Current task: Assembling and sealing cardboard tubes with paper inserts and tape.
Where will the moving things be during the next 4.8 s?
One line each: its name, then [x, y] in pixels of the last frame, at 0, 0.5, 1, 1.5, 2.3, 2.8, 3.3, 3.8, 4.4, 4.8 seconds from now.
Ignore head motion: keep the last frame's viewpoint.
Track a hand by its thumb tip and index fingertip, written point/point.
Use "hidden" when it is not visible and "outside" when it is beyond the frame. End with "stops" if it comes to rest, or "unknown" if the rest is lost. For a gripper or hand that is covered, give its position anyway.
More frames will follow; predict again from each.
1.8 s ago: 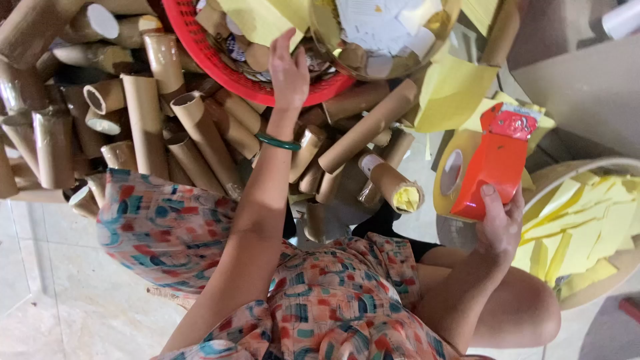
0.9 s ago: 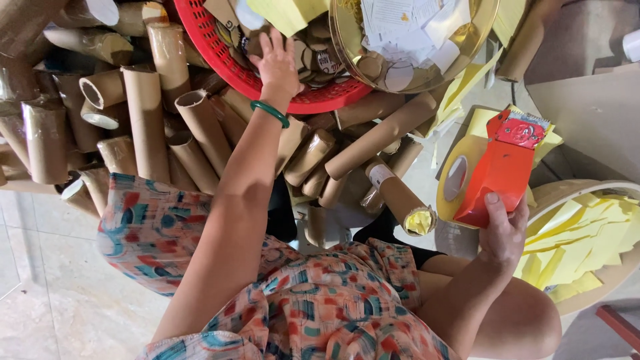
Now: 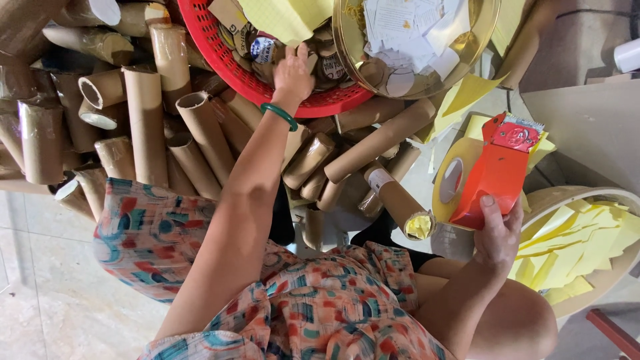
orange tape dispenser with tape roll: [487, 177] [483, 175] [486, 177] [488, 183] [494, 189] [476, 193] [481, 203] [483, 212] [466, 235] [437, 265]
handful of cardboard discs: hidden [321, 56] [314, 55] [349, 13] [408, 87] [408, 87] [408, 87] [408, 87] hidden hidden
plain brown cardboard disc: hidden hidden hidden hidden hidden [355, 87] [426, 175] [423, 173] [423, 174] [413, 167]
left hand: [310, 81]/[300, 42] [341, 69]/[308, 44] [325, 67]/[312, 47] [357, 18]/outside [385, 123]/[376, 121] [358, 89]/[357, 55] [416, 196]/[464, 153] [405, 198]/[466, 153] [418, 187]/[457, 146] [424, 212]/[423, 212]
right hand: [488, 198]/[499, 176] [481, 196]/[496, 173] [485, 200]/[498, 174] [483, 205]/[499, 180] [484, 207]/[504, 177] [465, 210]/[486, 183] [470, 218]/[490, 190] [471, 232]/[494, 198] [458, 269]/[480, 222] [432, 306]/[453, 244]

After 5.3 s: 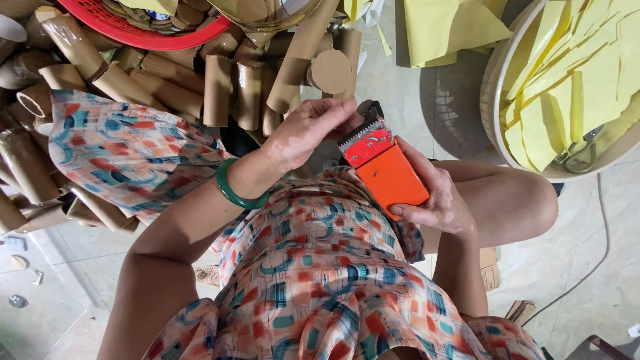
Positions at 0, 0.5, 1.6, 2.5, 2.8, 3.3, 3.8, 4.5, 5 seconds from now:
orange tape dispenser with tape roll: [384, 168] [388, 166] [400, 159] [370, 121] [374, 117] [400, 96] [428, 68] [387, 114] [418, 66]
labelled cardboard tube stuffed with yellow paper: [327, 73] [327, 73] [327, 73] [327, 73] [312, 49] [323, 50] [328, 53] [322, 51] [327, 43]
plain brown cardboard disc: [331, 71] [331, 71] [331, 71] [331, 71] [325, 57] [325, 51] [326, 45] [323, 45] [326, 38]
left hand: [353, 113]/[357, 120] [354, 179]/[354, 172] [339, 200]/[339, 201] [305, 44]/[305, 46] [342, 74]/[328, 39] [349, 69]/[321, 30] [346, 61]/[318, 25] [336, 73]/[325, 23] [339, 60]/[324, 13]
right hand: [395, 210]/[398, 142] [369, 218]/[398, 167] [374, 195]/[402, 185] [367, 139]/[381, 92] [369, 133]/[382, 87] [365, 135]/[380, 74] [381, 120]/[381, 52] [384, 143]/[386, 86] [380, 120]/[373, 56]

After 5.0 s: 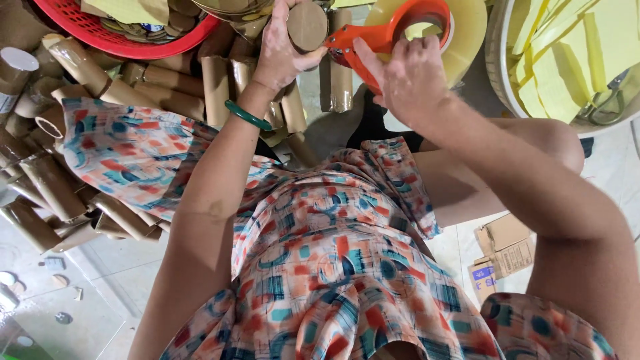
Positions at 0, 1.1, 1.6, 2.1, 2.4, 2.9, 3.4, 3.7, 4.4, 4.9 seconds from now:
orange tape dispenser with tape roll: [410, 40] [409, 41] [404, 84] [391, 99] [388, 107] [373, 129] [388, 154] [379, 137] [373, 101] [397, 64]
labelled cardboard tube stuffed with yellow paper: [306, 32] [305, 35] [304, 47] [306, 65] [295, 61] [295, 61] [295, 61] [295, 61] [295, 61] [308, 64]
plain brown cardboard disc: [307, 26] [307, 29] [307, 42] [307, 59] [297, 58] [297, 58] [297, 58] [297, 58] [297, 58] [310, 59]
left hand: [326, 47]/outside [331, 41]/[295, 8] [314, 76]/[305, 18] [310, 92]/[302, 13] [315, 83]/[279, 2] [321, 84]/[328, 84] [320, 91]/[311, 70] [323, 87]/[329, 91] [289, 45]/[280, 15] [331, 52]/[321, 35]
right hand: [377, 103]/[360, 37] [381, 90]/[361, 26] [401, 111]/[404, 54] [399, 130]/[396, 68] [400, 139]/[395, 72] [387, 163]/[375, 93] [413, 192]/[396, 120] [398, 170]/[386, 99] [369, 120]/[376, 67] [370, 115]/[365, 50]

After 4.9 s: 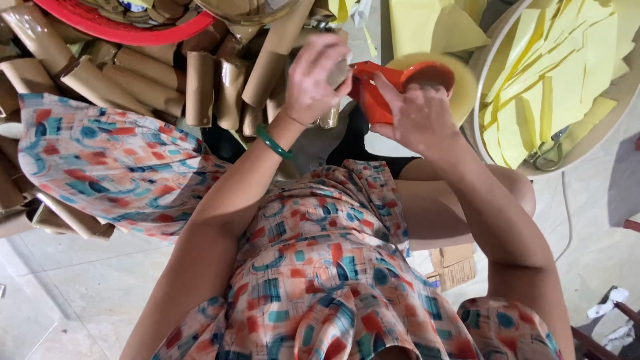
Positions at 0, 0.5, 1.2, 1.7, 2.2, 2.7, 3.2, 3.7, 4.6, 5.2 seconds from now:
orange tape dispenser with tape roll: [410, 90] [378, 92] [424, 88] [419, 81] [407, 86] [396, 90] [392, 93] [396, 87] [383, 98] [374, 100]
labelled cardboard tube stuffed with yellow paper: [333, 74] [322, 67] [344, 76] [329, 38] [333, 69] [345, 77] stops
plain brown cardboard disc: [336, 70] [322, 63] [309, 150] hidden hidden hidden hidden hidden hidden hidden
left hand: [350, 66]/[346, 49] [291, 29]/[318, 28] [332, 99]/[334, 55] [339, 76]/[319, 19] [340, 97]/[322, 37] [328, 116]/[308, 35] unknown
right hand: [376, 133]/[382, 71] [374, 112]/[394, 60] [416, 100]/[443, 55] [412, 98]/[440, 52] [403, 106]/[427, 56] [395, 111]/[413, 59] [387, 115]/[406, 60] [394, 110]/[412, 57] [382, 122]/[399, 72] [372, 122]/[392, 75]

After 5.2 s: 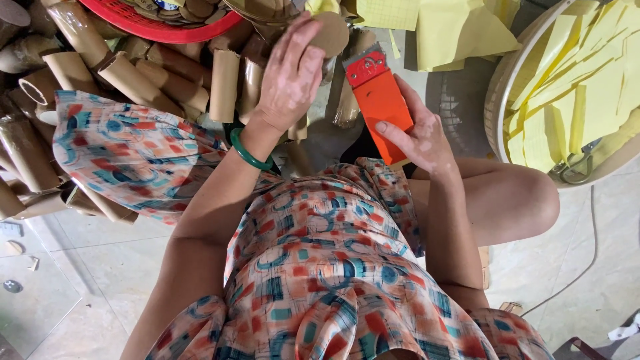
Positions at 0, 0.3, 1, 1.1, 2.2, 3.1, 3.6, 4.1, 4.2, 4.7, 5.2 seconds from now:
orange tape dispenser with tape roll: [380, 102] [380, 103] [378, 119] [378, 119] [372, 95] [374, 101] [372, 102] [379, 96] [382, 93] [401, 85] [420, 78]
cardboard disc with one printed side: [328, 34] [342, 48] [329, 60] [327, 60] [338, 33] [351, 25] [343, 22] [333, 19] [333, 18] [333, 16] [341, 5]
left hand: [319, 50]/[317, 47] [334, 71]/[335, 45] [341, 89]/[319, 36] [339, 89]/[318, 38] [351, 50]/[332, 19] [370, 24]/[356, 33] unknown
right hand: [377, 124]/[400, 76] [375, 126]/[397, 79] [374, 137]/[396, 91] [375, 137]/[396, 91] [369, 104]/[384, 72] [369, 110]/[387, 76] [367, 111]/[386, 79] [375, 107]/[390, 72] [378, 106]/[394, 72] [404, 95]/[419, 64] [428, 88]/[441, 52]

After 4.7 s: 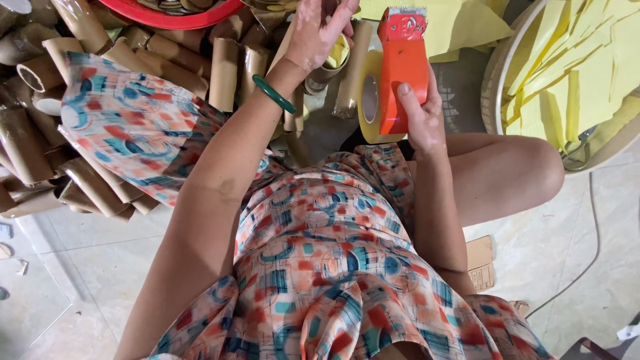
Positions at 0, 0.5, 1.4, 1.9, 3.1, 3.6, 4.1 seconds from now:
orange tape dispenser with tape roll: [397, 76] [415, 67] [409, 64] [409, 68] [412, 77] [411, 96] [405, 110]
cardboard disc with one printed side: [330, 8] outside outside outside [326, 51] [322, 90] [324, 91]
right hand: [400, 85]/[414, 56] [424, 75]/[435, 42] [416, 69]/[434, 34] [413, 80]/[436, 43] [410, 101]/[438, 51] [408, 120]/[433, 68] [405, 136]/[427, 82]

